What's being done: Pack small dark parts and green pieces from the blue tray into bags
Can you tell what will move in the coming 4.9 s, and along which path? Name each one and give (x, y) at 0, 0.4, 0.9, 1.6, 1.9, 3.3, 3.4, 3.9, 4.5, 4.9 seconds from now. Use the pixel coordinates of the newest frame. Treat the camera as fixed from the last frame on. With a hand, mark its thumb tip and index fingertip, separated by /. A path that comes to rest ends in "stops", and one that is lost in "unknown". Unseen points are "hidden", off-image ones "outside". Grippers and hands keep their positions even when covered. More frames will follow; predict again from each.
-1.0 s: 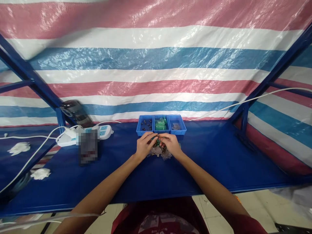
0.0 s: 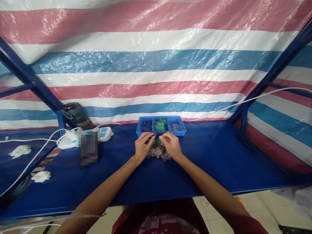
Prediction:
right hand: (161, 137)/(160, 140) (165, 133)/(160, 132) (169, 129)/(160, 132) (167, 131)/(168, 142) (161, 136)/(159, 139) (160, 138)/(160, 144) (161, 137)/(162, 144) (163, 135)/(168, 146) (162, 137)/(161, 139) (161, 139)/(157, 137)

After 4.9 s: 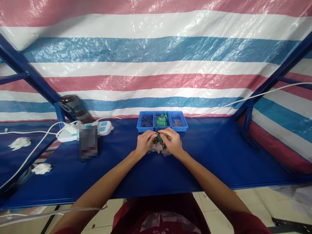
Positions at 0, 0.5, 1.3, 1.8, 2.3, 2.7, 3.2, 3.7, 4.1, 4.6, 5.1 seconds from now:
left hand: (156, 135)/(157, 136) (157, 136)/(157, 139) (157, 136)/(158, 135) (156, 135)/(156, 136) (157, 136)/(157, 137) (156, 135)/(156, 137) (156, 135)/(156, 139) (157, 135)/(156, 139) (156, 135)/(155, 142) (156, 135)/(154, 143) (157, 136)/(154, 144)
right hand: (162, 134)/(158, 133) (159, 136)/(157, 135) (160, 135)/(158, 135) (160, 135)/(159, 134) (160, 136)/(158, 134) (160, 136)/(158, 135) (158, 137)/(157, 136) (159, 136)/(158, 136) (159, 137)/(158, 138) (158, 138)/(159, 142) (159, 138)/(159, 142)

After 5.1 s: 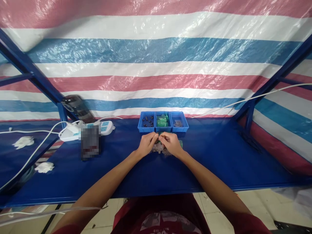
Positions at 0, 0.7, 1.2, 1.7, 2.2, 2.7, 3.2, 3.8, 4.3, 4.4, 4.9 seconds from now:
left hand: (157, 136)/(155, 144) (158, 136)/(156, 144) (158, 136)/(158, 142) (158, 135)/(158, 140) (158, 134)/(157, 137) (158, 134)/(157, 136) (157, 133)/(157, 137) (157, 133)/(157, 134) (158, 135)/(159, 135) stops
right hand: (159, 137)/(160, 142) (160, 137)/(161, 142) (161, 136)/(161, 141) (161, 135)/(160, 140) (161, 135)/(161, 139) (161, 136)/(160, 138) (162, 135)/(161, 138) (163, 133)/(161, 132) (162, 133)/(161, 132) (162, 134)/(161, 133) (161, 135)/(160, 136)

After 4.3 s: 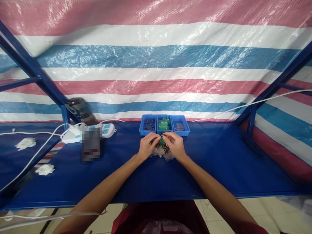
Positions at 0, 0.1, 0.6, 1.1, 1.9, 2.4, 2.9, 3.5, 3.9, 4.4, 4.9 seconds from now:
left hand: (160, 139)/(161, 138) (160, 139)/(161, 138) (161, 140)/(162, 138) (160, 139)/(161, 137) (157, 137)/(160, 135) (159, 138)/(159, 137) (160, 138)/(159, 137) (157, 138)/(160, 136) (156, 137)/(159, 141) (158, 138)/(158, 145) (159, 138)/(159, 137)

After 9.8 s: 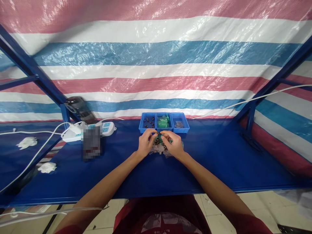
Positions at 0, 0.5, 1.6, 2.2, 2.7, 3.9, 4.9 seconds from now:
small clear plastic bag: (159, 133) (160, 133) (159, 134) (159, 137) (158, 138) stops
left hand: (157, 135)/(157, 133) (159, 136)/(159, 134) (156, 136)/(157, 132) (157, 137)/(158, 134) (156, 136)/(158, 134) (154, 131)/(156, 129) (149, 128)/(151, 125)
right hand: (163, 137)/(160, 133) (164, 136)/(161, 131) (164, 136)/(160, 134) (160, 139)/(159, 141) stops

